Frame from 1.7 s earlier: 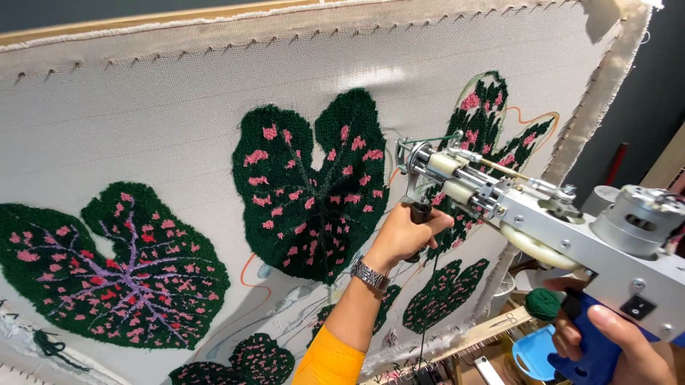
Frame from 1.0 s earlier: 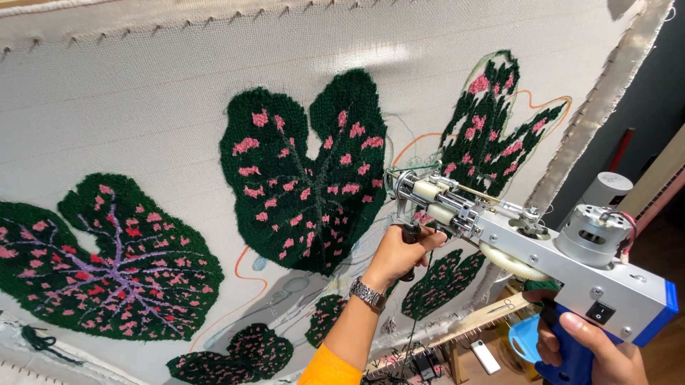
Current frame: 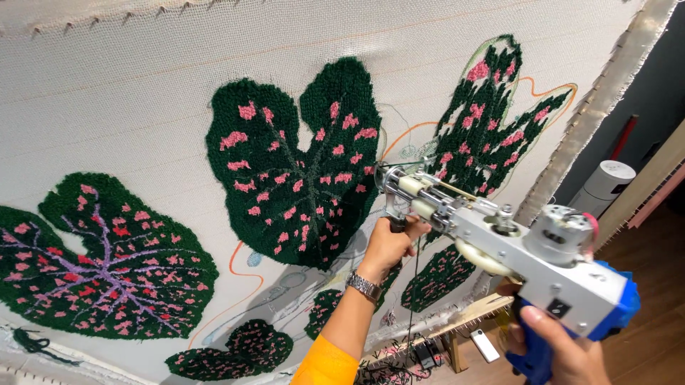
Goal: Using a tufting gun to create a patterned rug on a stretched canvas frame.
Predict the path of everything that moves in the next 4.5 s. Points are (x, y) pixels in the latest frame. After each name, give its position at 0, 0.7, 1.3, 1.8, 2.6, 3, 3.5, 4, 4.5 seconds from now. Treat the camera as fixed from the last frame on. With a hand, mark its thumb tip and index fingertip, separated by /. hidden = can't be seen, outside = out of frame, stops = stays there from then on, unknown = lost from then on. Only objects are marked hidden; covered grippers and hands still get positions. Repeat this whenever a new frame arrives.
silver and blue tufting gun: (508, 248) (458, 242) (458, 238) (459, 232) (469, 225) (472, 222) (480, 215) (532, 229) (553, 261)
left hand: (428, 227)/(423, 228) (402, 205)/(396, 214) (401, 195)/(391, 208) (399, 187)/(388, 204) (405, 178)/(392, 198) (407, 175)/(392, 188) (403, 169)/(393, 180) (433, 202)/(437, 199) (441, 240)/(444, 243)
right hand: (524, 313)/(520, 288) (456, 300)/(459, 291) (456, 292)/(463, 275) (458, 290)/(461, 277) (468, 284)/(477, 260) (471, 285)/(479, 265) (478, 281)/(482, 266) (550, 305)/(519, 275) (622, 349)/(553, 295)

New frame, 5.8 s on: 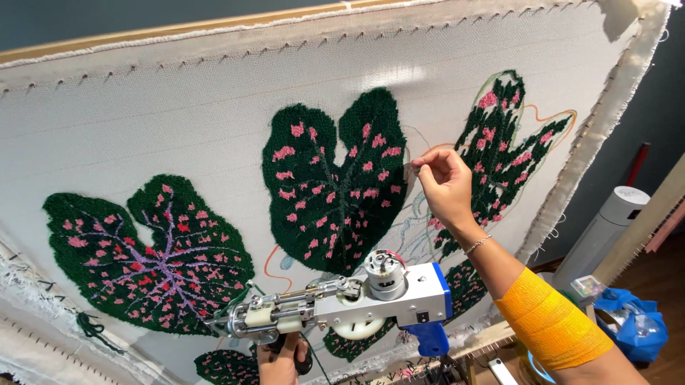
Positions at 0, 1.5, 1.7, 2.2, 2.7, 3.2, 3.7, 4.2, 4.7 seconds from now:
silver and blue tufting gun: (348, 310) (369, 323) (383, 340) (381, 368) outside (386, 383) (427, 316) (536, 303) (576, 297)
left hand: (297, 328)/(292, 323) (310, 341)/(307, 335) (325, 355)/(321, 349) outside outside outside (358, 351)/(355, 347) (436, 292)/(434, 296) (471, 285)/(475, 279)
right hand: (423, 163)/(425, 161) (408, 201)/(411, 197) (401, 196)/(406, 192) (414, 220)/(422, 218) (416, 199)/(423, 198) (413, 223)/(426, 228) (507, 269)/(469, 287) (565, 343)/(565, 341) (600, 348)/(589, 336)

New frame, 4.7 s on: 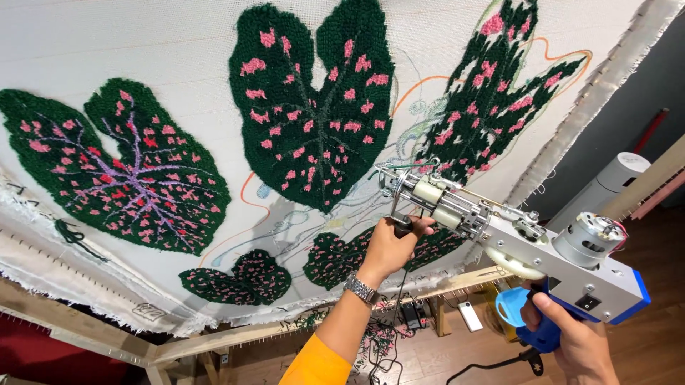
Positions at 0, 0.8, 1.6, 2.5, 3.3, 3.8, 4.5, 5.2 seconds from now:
silver and blue tufting gun: (527, 248) (526, 235) (514, 205) (450, 194) (455, 191) (460, 188) (463, 174) (475, 169)
left hand: (425, 228)/(431, 223) (435, 201)/(425, 213) (432, 170)/(430, 180) (406, 157)/(400, 165) (407, 155)/(385, 158) (408, 151)/(395, 159) (411, 135)/(395, 139) (416, 124)/(394, 127)
right hand: (538, 298)/(532, 287) (531, 287)/(534, 277) (509, 248)/(516, 245) (437, 241)/(443, 244) (436, 236)/(441, 237) (440, 230)/(443, 238) (442, 221)/(446, 229) (451, 215)/(457, 222)

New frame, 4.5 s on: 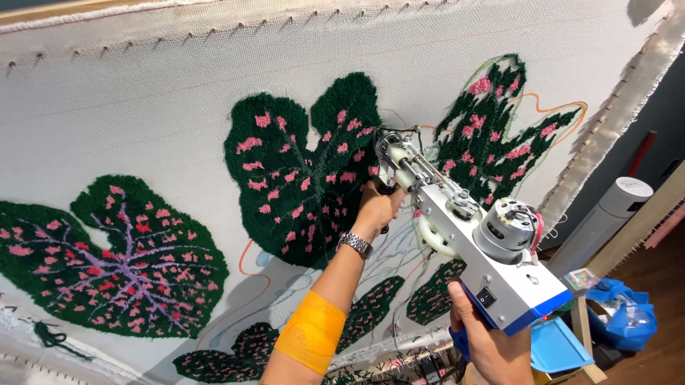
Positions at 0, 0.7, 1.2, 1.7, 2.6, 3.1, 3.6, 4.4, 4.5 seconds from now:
silver and blue tufting gun: (466, 229) (478, 223) (530, 233) (572, 265) (521, 258) (464, 245) (469, 240) (473, 232) (472, 231)
left hand: (407, 187)/(391, 189) (412, 176)/(388, 178) (434, 210)/(433, 202) (459, 245)/(457, 242) (437, 250)/(432, 255) (413, 212)/(406, 221) (410, 202)/(391, 208) (413, 195)/(401, 206) (414, 195)/(400, 205)
right hand: (453, 288)/(458, 296) (462, 282)/(468, 288) (527, 307)/(524, 285) (585, 340)/(577, 310) (537, 324)/(527, 308) (466, 306)/(472, 315) (465, 299)/(468, 300) (464, 286)/(466, 293) (465, 287)/(469, 297)

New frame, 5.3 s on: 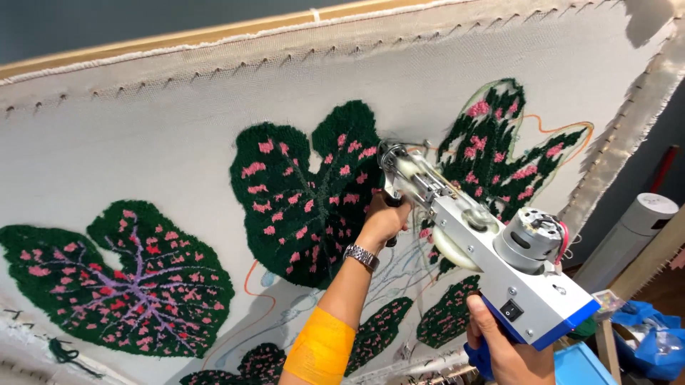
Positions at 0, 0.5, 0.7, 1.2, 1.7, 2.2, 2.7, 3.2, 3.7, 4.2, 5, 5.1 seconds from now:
silver and blue tufting gun: (482, 241) (534, 260) (560, 267) (591, 290) (537, 285) (523, 278) (482, 267) (468, 266) (471, 261) (477, 261) (482, 264) (484, 262)
left hand: (414, 196)/(404, 202) (443, 241)/(447, 239) (457, 242)/(455, 237) (472, 257)/(467, 256) (442, 269)/(449, 271) (444, 269)/(422, 274) (426, 242)/(423, 247) (403, 237)/(401, 237) (401, 232)/(399, 242) (412, 218)/(407, 228) (412, 217)/(400, 229) (414, 214)/(400, 218)
right hand: (472, 302)/(480, 299) (550, 333)/(545, 316) (576, 346)/(571, 330) (609, 372)/(586, 334) (559, 356)/(548, 330) (545, 340)/(533, 324) (487, 331)/(487, 319) (464, 324)/(472, 325) (465, 318)/(470, 321) (467, 322)/(467, 311) (469, 318)/(474, 316) (472, 316)/(480, 309)

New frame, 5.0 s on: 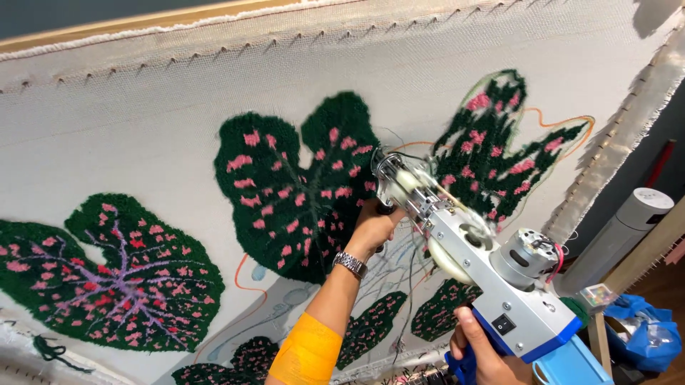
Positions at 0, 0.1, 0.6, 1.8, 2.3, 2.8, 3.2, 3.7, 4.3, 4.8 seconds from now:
silver and blue tufting gun: (477, 257) (480, 254) (497, 252) (587, 305) (565, 302) (546, 300) (537, 292) (525, 284) (476, 264) (476, 265)
left hand: (407, 208)/(395, 221) (409, 205)/(395, 210) (417, 211)/(418, 210) (412, 226)/(427, 217) (408, 244)/(412, 233) (448, 271)/(450, 275) (442, 275)/(433, 279) (443, 276)/(435, 276) (417, 230)/(418, 236) (414, 223)/(410, 236)
right hand: (463, 311)/(468, 309) (466, 310)/(474, 302) (489, 314)/(490, 298) outside/(594, 364) outside/(575, 355) (571, 377)/(565, 348) (561, 367)/(555, 332) (549, 355)/(544, 336) (474, 330)/(480, 333) (467, 325)/(469, 328)

